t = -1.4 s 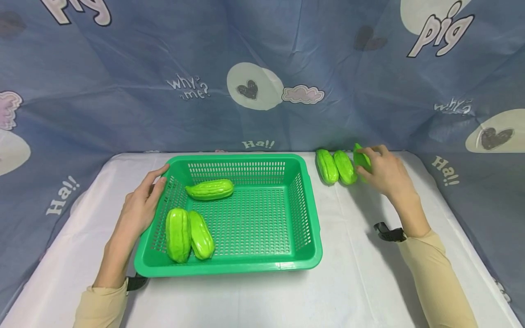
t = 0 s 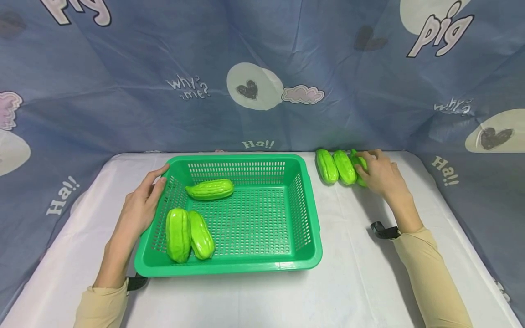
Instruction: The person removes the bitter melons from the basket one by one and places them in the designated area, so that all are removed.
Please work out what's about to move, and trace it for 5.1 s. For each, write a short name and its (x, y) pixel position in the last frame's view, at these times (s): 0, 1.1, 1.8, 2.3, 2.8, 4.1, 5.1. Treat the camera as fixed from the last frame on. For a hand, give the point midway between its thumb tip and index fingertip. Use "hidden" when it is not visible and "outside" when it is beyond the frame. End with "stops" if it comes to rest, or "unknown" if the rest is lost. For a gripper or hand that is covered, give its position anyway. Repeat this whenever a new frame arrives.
right hand: (350, 159) (316, 158) (262, 163) (223, 167) (207, 175) (202, 192) (205, 194)

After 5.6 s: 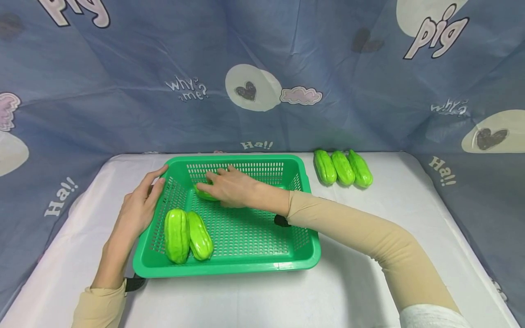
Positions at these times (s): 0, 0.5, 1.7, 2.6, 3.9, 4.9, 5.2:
green bitter melon: (210, 192) (211, 194) (224, 177) (272, 153) (334, 143) (368, 150) (371, 156)
right hand: (205, 196) (205, 197) (217, 180) (265, 156) (327, 146) (360, 149) (363, 153)

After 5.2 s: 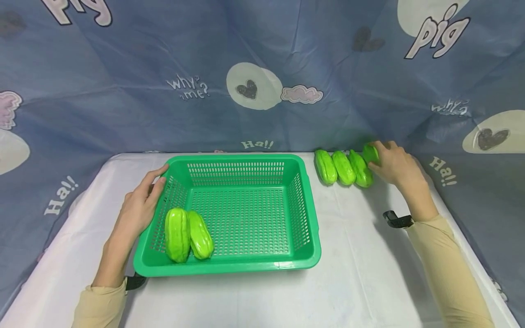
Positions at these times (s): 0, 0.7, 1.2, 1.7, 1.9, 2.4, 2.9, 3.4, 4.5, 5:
green bitter melon: (372, 156) (373, 164) (375, 170) stops
right hand: (364, 153) (365, 159) (366, 160) (366, 160) (366, 160) (343, 158) (316, 162) (281, 170) (220, 194) (203, 208)

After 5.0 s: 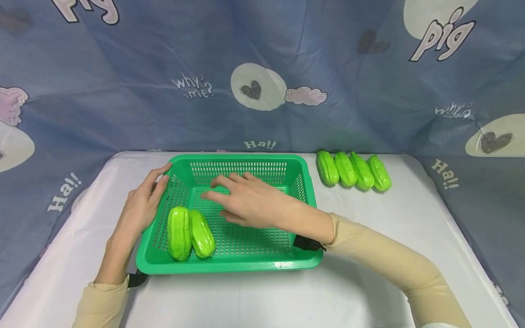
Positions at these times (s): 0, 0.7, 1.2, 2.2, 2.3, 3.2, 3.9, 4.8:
green bitter melon: (203, 234) (202, 234) (210, 236) (217, 219) (217, 219) (220, 215) (241, 189) (305, 168)
right hand: (206, 207) (197, 236) (203, 238) (215, 226) (215, 225) (218, 223) (235, 196) (292, 170)

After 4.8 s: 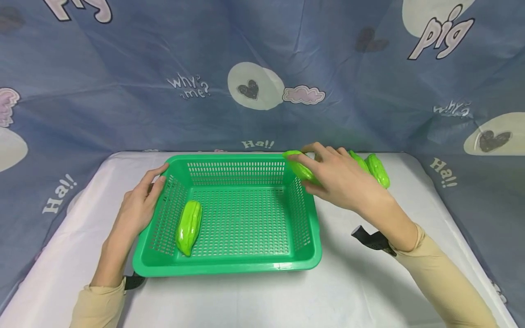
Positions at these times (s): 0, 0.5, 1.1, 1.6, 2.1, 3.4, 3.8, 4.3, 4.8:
green bitter melon: (303, 168) (322, 169) (327, 191) (332, 198) (332, 198) stops
right hand: (290, 170) (311, 172) (317, 194) (320, 200) (322, 199) (315, 191) (301, 178) (264, 175) (243, 175)

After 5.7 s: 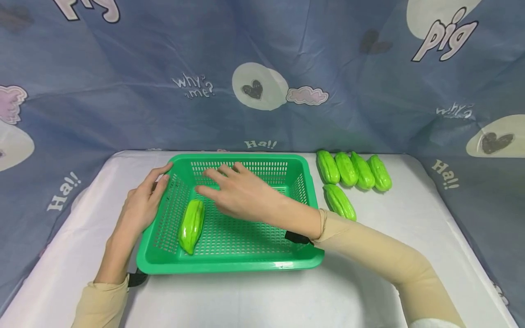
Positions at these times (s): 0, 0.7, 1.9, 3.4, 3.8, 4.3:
green bitter melon: (191, 226) (191, 227) (198, 233) (208, 206) (222, 196) (256, 187)
right hand: (202, 196) (187, 224) (195, 226) (206, 207) (217, 201) (245, 192)

